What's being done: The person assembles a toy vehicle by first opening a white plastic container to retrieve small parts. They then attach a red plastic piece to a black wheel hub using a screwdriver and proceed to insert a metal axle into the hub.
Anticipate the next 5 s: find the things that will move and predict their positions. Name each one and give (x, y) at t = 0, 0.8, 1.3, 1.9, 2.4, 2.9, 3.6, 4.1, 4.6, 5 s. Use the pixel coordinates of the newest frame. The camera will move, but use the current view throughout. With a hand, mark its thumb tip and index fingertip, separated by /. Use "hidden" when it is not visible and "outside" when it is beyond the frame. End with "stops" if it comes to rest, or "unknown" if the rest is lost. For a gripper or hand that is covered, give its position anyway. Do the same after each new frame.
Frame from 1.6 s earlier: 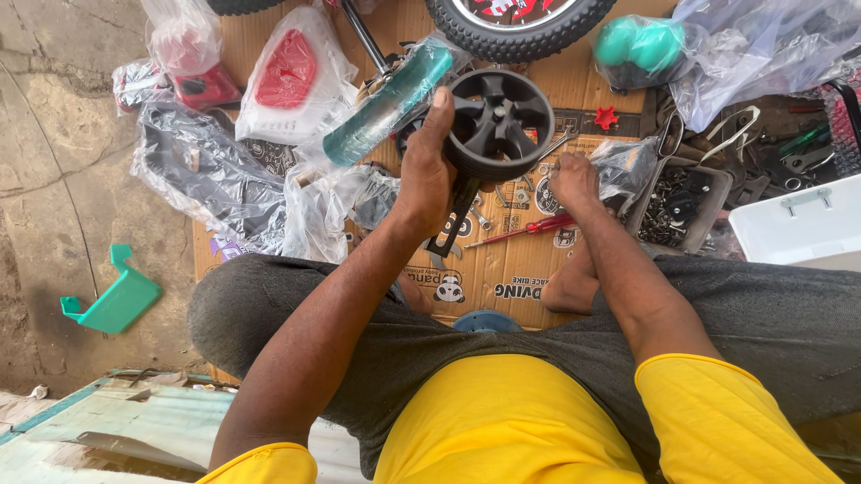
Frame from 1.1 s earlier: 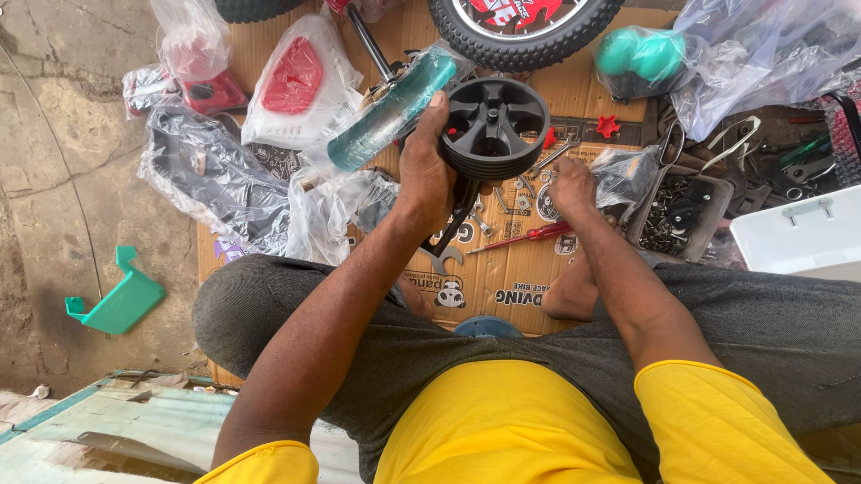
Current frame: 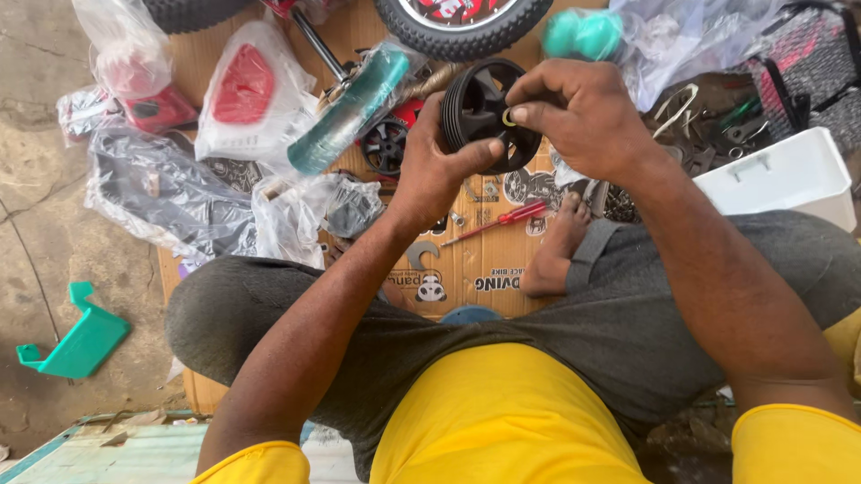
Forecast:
black training wheel with bracket: (490, 117) (481, 118) (449, 114) (462, 123) (484, 130) (487, 149) (485, 156) (480, 153) (480, 147) (476, 162)
small metal washer: (510, 117) (475, 115) (454, 113) (463, 121) (482, 124) hidden hidden hidden (484, 151) (481, 167)
thin metal cotter pin: hidden hidden hidden hidden hidden hidden hidden hidden (495, 138) (495, 158)
left hand: (496, 146)/(471, 98) (486, 152)/(465, 97) (443, 135)/(428, 92) (422, 115)/(442, 107) (434, 106)/(457, 98) (450, 105)/(465, 127) (463, 104)/(466, 117) (463, 105)/(458, 115) (452, 144)/(457, 84) (456, 165)/(451, 94)
right hand: (517, 110)/(516, 102) (501, 129)/(498, 110) (524, 134)/(519, 130) (496, 155)/(511, 148) (532, 107)/(535, 102) (501, 152)/(496, 143) (505, 149)/(495, 147) (507, 137)/(494, 138) (512, 135)/(508, 125) (508, 155)/(500, 143)

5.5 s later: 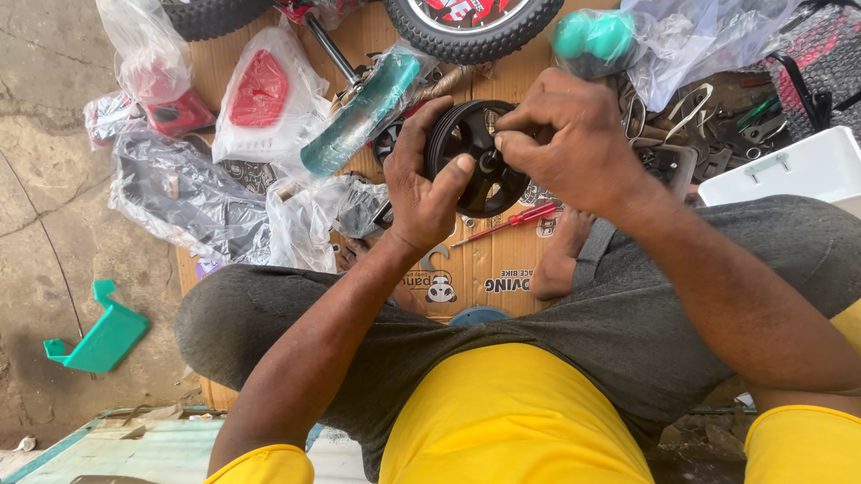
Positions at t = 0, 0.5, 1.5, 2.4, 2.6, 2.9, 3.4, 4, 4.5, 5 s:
black training wheel with bracket: (479, 157) (468, 141) (495, 167) (468, 143) (474, 154) (481, 153) (482, 150) (482, 146) (488, 146) (480, 146)
small metal washer: (490, 161) (472, 143) (497, 167) (477, 145) (484, 156) (486, 156) (488, 155) (492, 153) (498, 150) (490, 149)
thin metal cotter pin: (495, 145) (479, 126) (497, 150) (484, 131) (493, 140) (503, 147) (501, 145) (497, 143) (504, 139) (497, 137)
left hand: (466, 162)/(447, 103) (437, 130)/(430, 93) (440, 107)/(500, 129) (471, 162)/(459, 118) (473, 172)/(461, 119) (488, 180)/(466, 120) (492, 186)/(468, 116) (449, 142)/(464, 83) (435, 115)/(468, 79) (426, 107)/(468, 81)
right hand: (508, 139)/(504, 132) (486, 157)/(483, 107) (525, 188)/(494, 129) (496, 154)/(491, 121) (506, 146)/(498, 131) (519, 144)/(510, 134) (523, 145)/(518, 137) (510, 133)/(506, 120) (518, 130)/(513, 119) (512, 134)/(508, 128)

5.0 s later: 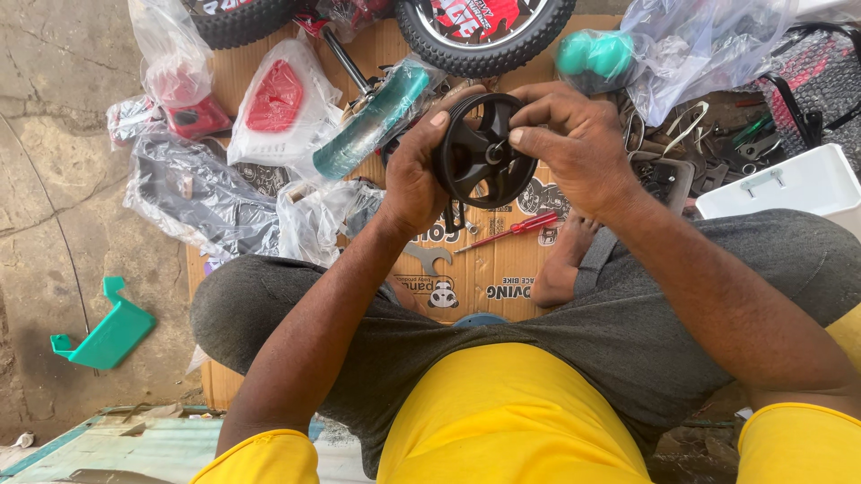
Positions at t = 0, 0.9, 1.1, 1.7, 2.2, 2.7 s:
black training wheel with bracket: (486, 151) (489, 161) (490, 158) (510, 154) (506, 150) (510, 140)
thin metal cotter pin: (502, 142) (517, 143) (520, 143) (519, 83) (520, 69) (546, 127)
left hand: (436, 112)/(476, 90) (465, 149)/(479, 101) (453, 138)/(478, 94) (478, 143)/(494, 107) (508, 165)/(498, 140) (527, 192)/(491, 124)
right hand: (516, 139)/(512, 134) (530, 137)/(527, 135) (536, 137)/(530, 130) (537, 80)/(534, 76) (540, 65)/(537, 63) (557, 121)/(558, 112)

